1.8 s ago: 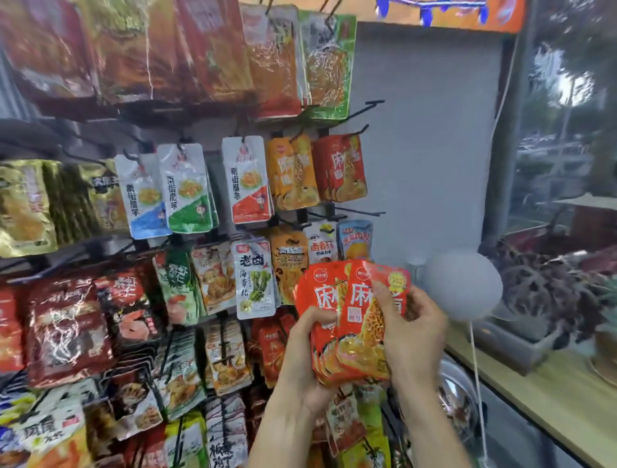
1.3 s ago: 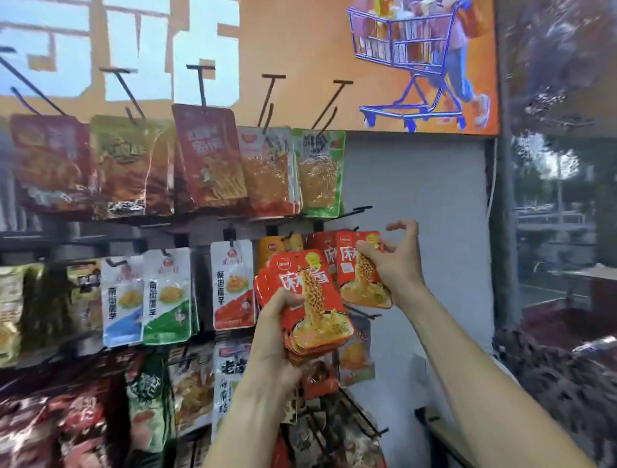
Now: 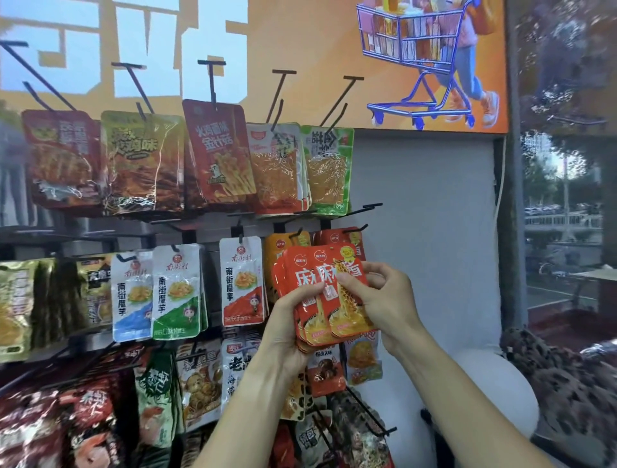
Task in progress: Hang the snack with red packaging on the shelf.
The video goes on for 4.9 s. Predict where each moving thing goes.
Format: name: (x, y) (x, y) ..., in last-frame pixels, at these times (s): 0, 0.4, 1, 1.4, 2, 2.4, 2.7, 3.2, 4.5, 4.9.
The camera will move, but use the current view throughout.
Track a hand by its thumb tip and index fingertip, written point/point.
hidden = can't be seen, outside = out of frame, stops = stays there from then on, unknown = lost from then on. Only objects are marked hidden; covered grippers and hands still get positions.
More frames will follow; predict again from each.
red snack packet: (345, 291) (376, 256) (355, 258) (339, 247) (339, 247) (339, 247) hidden hidden hidden hidden
red snack packet: (308, 294) (324, 290) (328, 285) (333, 290) (375, 264) (372, 258) (357, 260) (347, 246) hidden hidden
red snack packet: hidden hidden hidden hidden (324, 288) (320, 287) (321, 285) (335, 294) (354, 260) (339, 247)
red snack packet: hidden hidden hidden hidden hidden hidden hidden hidden (318, 290) (332, 298)
bunch of red snack packets: (301, 299) (312, 294) (315, 289) (318, 291) (311, 292) (307, 290) (307, 288) (312, 291) (306, 296) (310, 300)
left hand: (331, 289)/(335, 282) (332, 285)/(332, 275) (336, 281)/(335, 271) (343, 288)/(340, 276) (332, 280)/(331, 277) (327, 279)/(327, 275) (330, 277)/(327, 271) (342, 288)/(340, 281) (320, 281)/(326, 279) (334, 291)/(337, 288)
right hand: (337, 273)/(355, 266) (372, 241)/(390, 222) (350, 244)/(358, 228) (346, 261)/(355, 259) (380, 247)/(388, 231) (375, 238)/(377, 222) (359, 242)/(363, 228) (339, 272)/(353, 264) (358, 242)/(360, 229) (331, 292)/(344, 263)

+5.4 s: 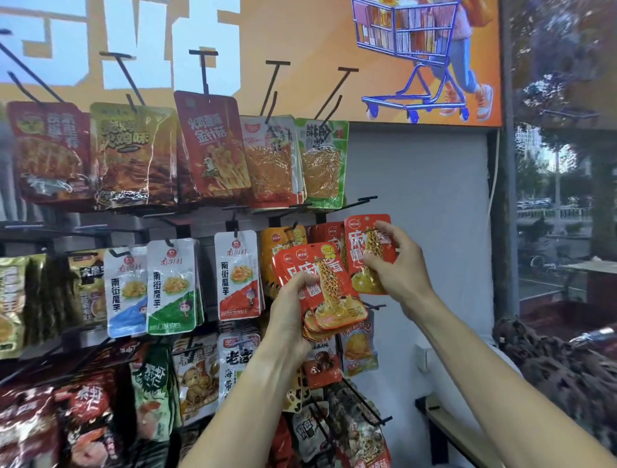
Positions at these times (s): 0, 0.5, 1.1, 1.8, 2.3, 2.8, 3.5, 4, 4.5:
red snack packet: (371, 254) (359, 252) (328, 242) (328, 242) (328, 242) (328, 242) hidden hidden hidden
red snack packet: (328, 286) (325, 285) (335, 292) (366, 247) (361, 248) (356, 252) (334, 243) (334, 243) hidden
red snack packet: hidden hidden (301, 296) (324, 293) (321, 284) (321, 288) (342, 291) (372, 253) (359, 253)
red snack packet: hidden hidden hidden hidden hidden hidden (299, 285) (320, 295) (313, 292)
bunch of red snack packets: (312, 291) (306, 291) (296, 298) (314, 298) (304, 294) (301, 297) (298, 292) (314, 296) (310, 293)
left hand: (324, 279)/(328, 275) (322, 280)/(325, 276) (330, 291)/(324, 284) (314, 279)/(335, 276) (316, 277)/(322, 275) (315, 280)/(316, 279) (335, 286)/(329, 280) (319, 271)/(333, 272) (307, 276)/(327, 276)
right hand: (362, 254)/(376, 224) (354, 248)/(365, 221) (326, 290)/(337, 256) (353, 251)/(371, 222) (345, 250)/(365, 223) (344, 255)/(359, 223) (333, 285)/(349, 254) (365, 238)/(381, 222) (352, 242)/(364, 223)

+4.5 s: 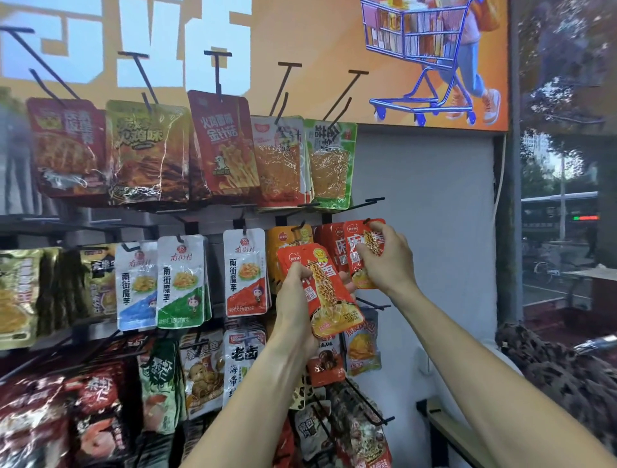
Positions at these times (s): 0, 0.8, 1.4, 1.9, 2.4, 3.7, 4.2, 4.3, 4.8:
red snack packet: (365, 254) (334, 244) hidden hidden hidden hidden hidden hidden hidden
red snack packet: (322, 290) (366, 271) (358, 254) (342, 249) (342, 249) hidden hidden hidden hidden
red snack packet: hidden (323, 292) (320, 292) (335, 290) (374, 250) (337, 242) hidden hidden hidden
red snack packet: hidden hidden hidden (298, 279) (312, 295) (363, 267) (363, 257) (356, 255) (344, 250)
bunch of red snack packets: (316, 291) (317, 293) (314, 293) (299, 285) (308, 296) (315, 292) (304, 292) (304, 291) (290, 280)
left hand: (314, 274)/(334, 275) (333, 260)/(337, 269) (314, 277)/(327, 276) (336, 282)/(329, 280) (300, 281)/(324, 284) (316, 269)/(332, 276) (302, 277)/(319, 276) (307, 274)/(316, 275) (323, 275)/(320, 273)
right hand: (359, 242)/(371, 224) (356, 264)/(376, 237) (350, 251)/(361, 227) (319, 301)/(337, 260) (361, 251)/(379, 225) (356, 268)/(371, 236) (362, 256)/(370, 225) (356, 256)/(359, 228) (318, 299)/(339, 261)

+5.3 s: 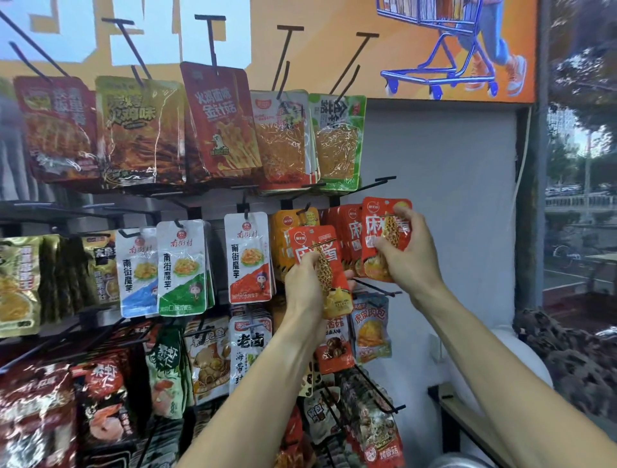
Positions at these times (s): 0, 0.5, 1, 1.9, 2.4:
red snack packet: (387, 239) (379, 235) (363, 240) hidden hidden
bunch of red snack packets: (320, 271) (323, 267) (335, 265) (381, 235) (381, 236)
left hand: (317, 256)/(332, 261) (322, 250)/(331, 251) (333, 249)/(339, 248) (378, 224)/(364, 192) (374, 228)/(361, 196)
right hand: (375, 239)/(395, 209) (369, 230)/(387, 202) (374, 233)/(383, 214) (396, 215)/(396, 197) (391, 221)/(392, 201)

